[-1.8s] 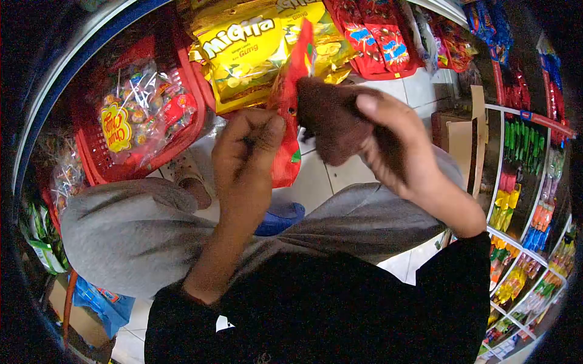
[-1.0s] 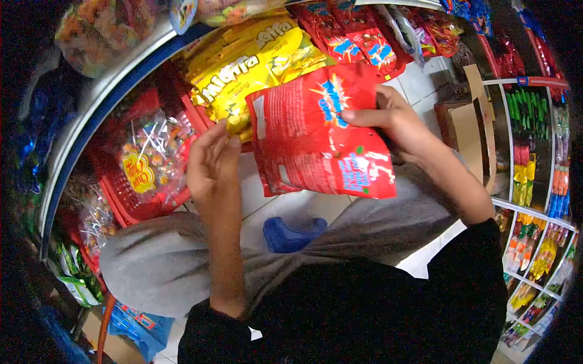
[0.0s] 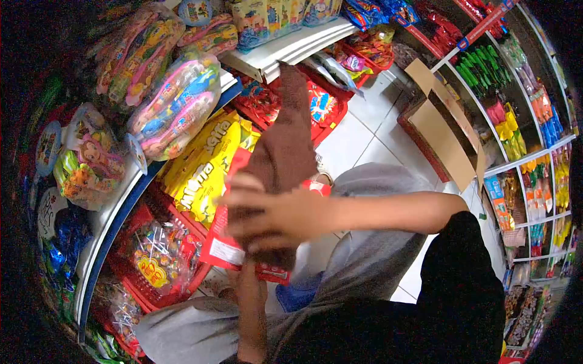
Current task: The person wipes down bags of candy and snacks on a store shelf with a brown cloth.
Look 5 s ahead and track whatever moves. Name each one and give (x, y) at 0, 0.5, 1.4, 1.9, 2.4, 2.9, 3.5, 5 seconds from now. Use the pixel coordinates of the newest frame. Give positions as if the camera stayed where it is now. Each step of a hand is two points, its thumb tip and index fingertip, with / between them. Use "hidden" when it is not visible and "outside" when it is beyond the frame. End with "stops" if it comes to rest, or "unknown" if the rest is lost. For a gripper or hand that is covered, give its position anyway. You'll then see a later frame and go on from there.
brown cloth: (281, 159) (281, 188) (221, 204) (282, 227) (281, 219) (281, 196) (299, 226) (312, 206)
red Dynamite candy bag: (251, 227) (273, 247) (209, 252) (242, 246) (256, 241) (239, 248) (252, 268) (303, 113)
left hand: (250, 263)/(238, 241) (269, 256)/(257, 241) (215, 256)/(226, 240) (248, 270)/(225, 248) (251, 258)/(238, 244) (209, 269)/(224, 249) (283, 252)/(298, 243) (299, 249)/(290, 240)
right hand: (256, 247)/(230, 232) (249, 228)/(228, 186) (268, 285)/(236, 271) (266, 236)/(247, 191) (262, 223)/(263, 218) (284, 204)/(258, 176) (294, 258)/(279, 243) (283, 210)/(291, 205)

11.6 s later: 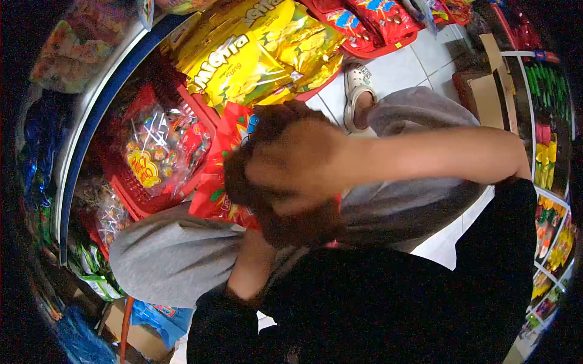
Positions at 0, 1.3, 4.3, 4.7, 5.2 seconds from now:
brown cloth: (282, 182) (267, 189) (279, 133) (276, 155) (272, 163)
right hand: (277, 193)/(265, 163) (264, 192)/(252, 161) (274, 139)/(268, 111) (259, 139)/(257, 117) (255, 154)/(252, 127)

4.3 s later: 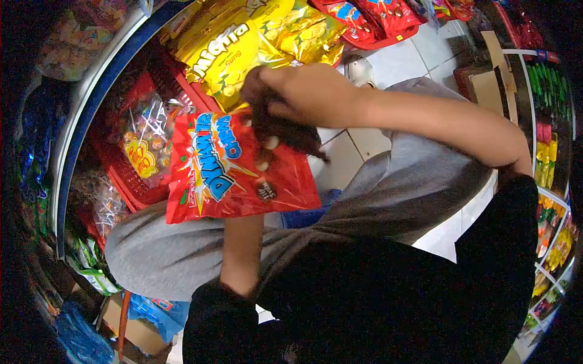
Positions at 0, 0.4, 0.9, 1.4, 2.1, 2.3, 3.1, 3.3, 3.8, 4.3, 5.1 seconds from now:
brown cloth: (278, 118) (275, 141) (271, 149) (248, 161) (315, 56) (311, 32) (270, 92) (263, 142) (270, 161) (255, 147) (262, 137)
red Dynamite candy bag: hidden hidden hidden (214, 168) (229, 131) (234, 120) (237, 130) (231, 129) (255, 129) (318, 181) (272, 166)
right hand: (273, 124)/(267, 96) (258, 124)/(255, 102) (254, 139)/(250, 112) (286, 181)/(258, 156) (306, 63)/(300, 33) (300, 50)/(298, 29) (283, 121)/(275, 84) (284, 172)/(254, 146) (274, 204)/(237, 178) (274, 166)/(245, 134) (286, 157)/(263, 127)

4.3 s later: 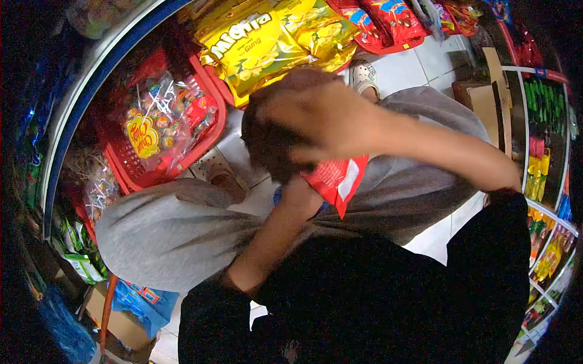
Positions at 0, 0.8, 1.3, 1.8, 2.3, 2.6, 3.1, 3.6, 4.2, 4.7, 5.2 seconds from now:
brown cloth: (278, 123) (284, 116) (290, 110) (297, 100) (300, 106) (298, 109) (299, 137) (294, 134) (303, 97) (290, 141) (293, 135)
red Dynamite candy bag: (328, 168) (287, 148) (289, 147) (272, 137) (260, 132) (255, 130) (263, 136) (280, 163) (298, 153) hidden hidden
left hand: (288, 145)/(318, 130) (259, 132)/(296, 110) (259, 135)/(290, 108) (241, 125)/(271, 96) (227, 134)/(258, 101) (228, 133)/(248, 103) (245, 146)/(267, 121) (270, 135)/(292, 117) (277, 151)/(301, 136) unknown
right hand: (294, 144)/(271, 109) (305, 138)/(287, 106) (309, 135)/(290, 99) (311, 125)/(291, 89) (316, 128)/(305, 90) (313, 124)/(296, 83) (307, 164)/(282, 126) (307, 155)/(284, 117) (308, 101)/(298, 75) (303, 169)/(280, 133) (310, 172)/(280, 145)

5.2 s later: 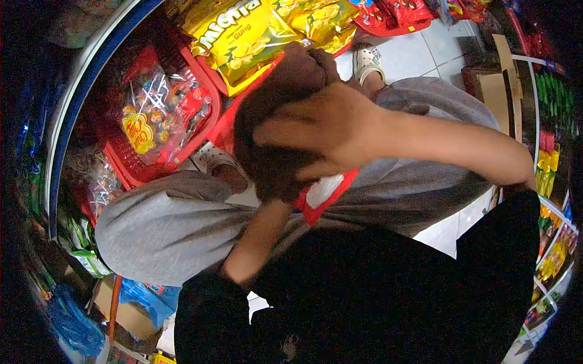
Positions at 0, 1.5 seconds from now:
brown cloth: (278, 127) (280, 97)
right hand: (299, 166)/(263, 139) (298, 99)/(286, 74)

